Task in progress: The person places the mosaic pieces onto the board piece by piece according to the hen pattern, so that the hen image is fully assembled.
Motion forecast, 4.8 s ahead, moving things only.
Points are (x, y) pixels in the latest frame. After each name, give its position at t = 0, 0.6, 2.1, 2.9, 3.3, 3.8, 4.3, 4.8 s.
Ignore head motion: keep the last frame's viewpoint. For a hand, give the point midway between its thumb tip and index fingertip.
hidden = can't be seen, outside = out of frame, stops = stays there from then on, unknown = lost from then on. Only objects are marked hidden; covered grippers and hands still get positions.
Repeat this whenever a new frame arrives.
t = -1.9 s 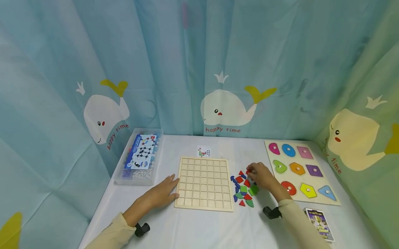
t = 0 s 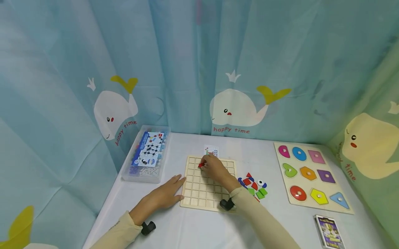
red triangle piece: (249, 175) (249, 175) hidden (246, 171) (244, 170) (240, 167) (218, 165) (194, 170)
right hand: (209, 166) (206, 168) (250, 171) (254, 171) (253, 171) (249, 168) (226, 167) (202, 172)

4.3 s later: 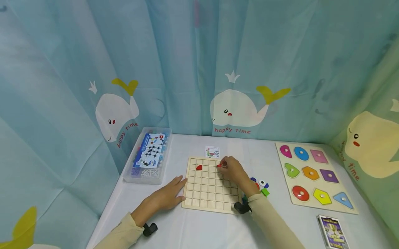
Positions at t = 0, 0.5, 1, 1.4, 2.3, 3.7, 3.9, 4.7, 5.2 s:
red triangle piece: (219, 166) (195, 171) stops
white eye piece: (262, 183) (262, 183) (262, 183) (262, 183) (262, 183) (262, 177) (262, 176) (259, 174) (240, 169)
right hand: (227, 167) (203, 172) (200, 173) (199, 173) (217, 168) (269, 178) (269, 177) (266, 175) (248, 170)

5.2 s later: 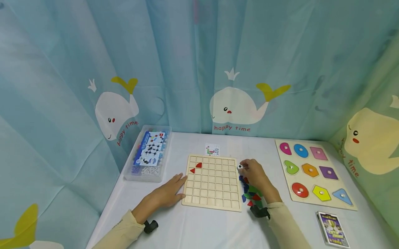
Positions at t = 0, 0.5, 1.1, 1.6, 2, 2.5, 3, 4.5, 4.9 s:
white eye piece: (240, 167) (210, 169) (201, 170) stops
light green square piece: (265, 189) (265, 189) (265, 189) (265, 189) (265, 189) (265, 189) (265, 189) (265, 183) (264, 180)
right hand: (248, 167) (217, 170) (207, 172) (205, 172) (206, 173) (232, 172) (273, 188) (273, 184) (272, 181)

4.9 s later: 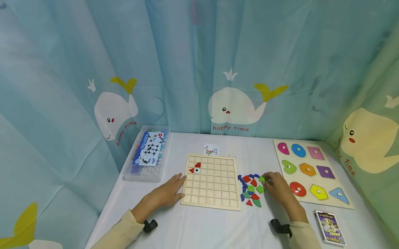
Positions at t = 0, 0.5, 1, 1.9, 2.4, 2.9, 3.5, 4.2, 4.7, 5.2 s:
light green square piece: (262, 179) (254, 169) (217, 172) (197, 176) stops
light green square piece: (260, 189) (260, 189) (260, 189) (260, 189) (260, 189) (260, 187) (260, 186) (263, 185) (260, 177) (236, 169)
right hand: (270, 180) (263, 171) (225, 172) (204, 179) (210, 179) (253, 179) (267, 187) (270, 186) (268, 177) (245, 170)

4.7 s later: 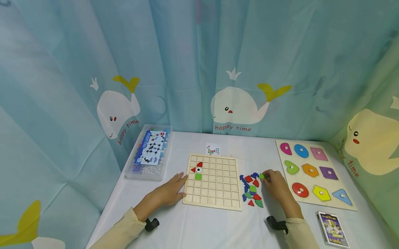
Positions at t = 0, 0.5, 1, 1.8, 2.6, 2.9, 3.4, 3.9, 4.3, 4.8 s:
light green square piece: (262, 177) (238, 169) (205, 180) (197, 183) stops
dark green quarter-circle piece: (259, 203) (259, 203) (259, 203) (259, 203) (259, 203) (259, 203) (260, 205) (256, 205) (240, 197) (206, 192)
right hand: (270, 178) (247, 170) (213, 181) (205, 186) (251, 193) (263, 203) (267, 208) (262, 207) (247, 200) (213, 194)

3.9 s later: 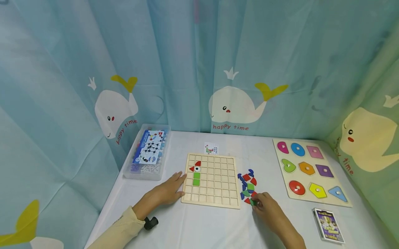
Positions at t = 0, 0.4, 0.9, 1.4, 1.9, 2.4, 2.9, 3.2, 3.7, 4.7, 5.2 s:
dark green quarter-circle piece: (254, 203) (238, 196) (205, 190) (197, 189) stops
light green square piece: (251, 187) (251, 187) (251, 187) (251, 187) (251, 187) (251, 187) (251, 187) (251, 187) (251, 187) (251, 185) (239, 181)
right hand: (260, 205) (245, 198) (212, 193) (204, 193) (202, 192) (203, 190) (223, 186) (247, 185) (258, 188) (257, 187) (247, 183)

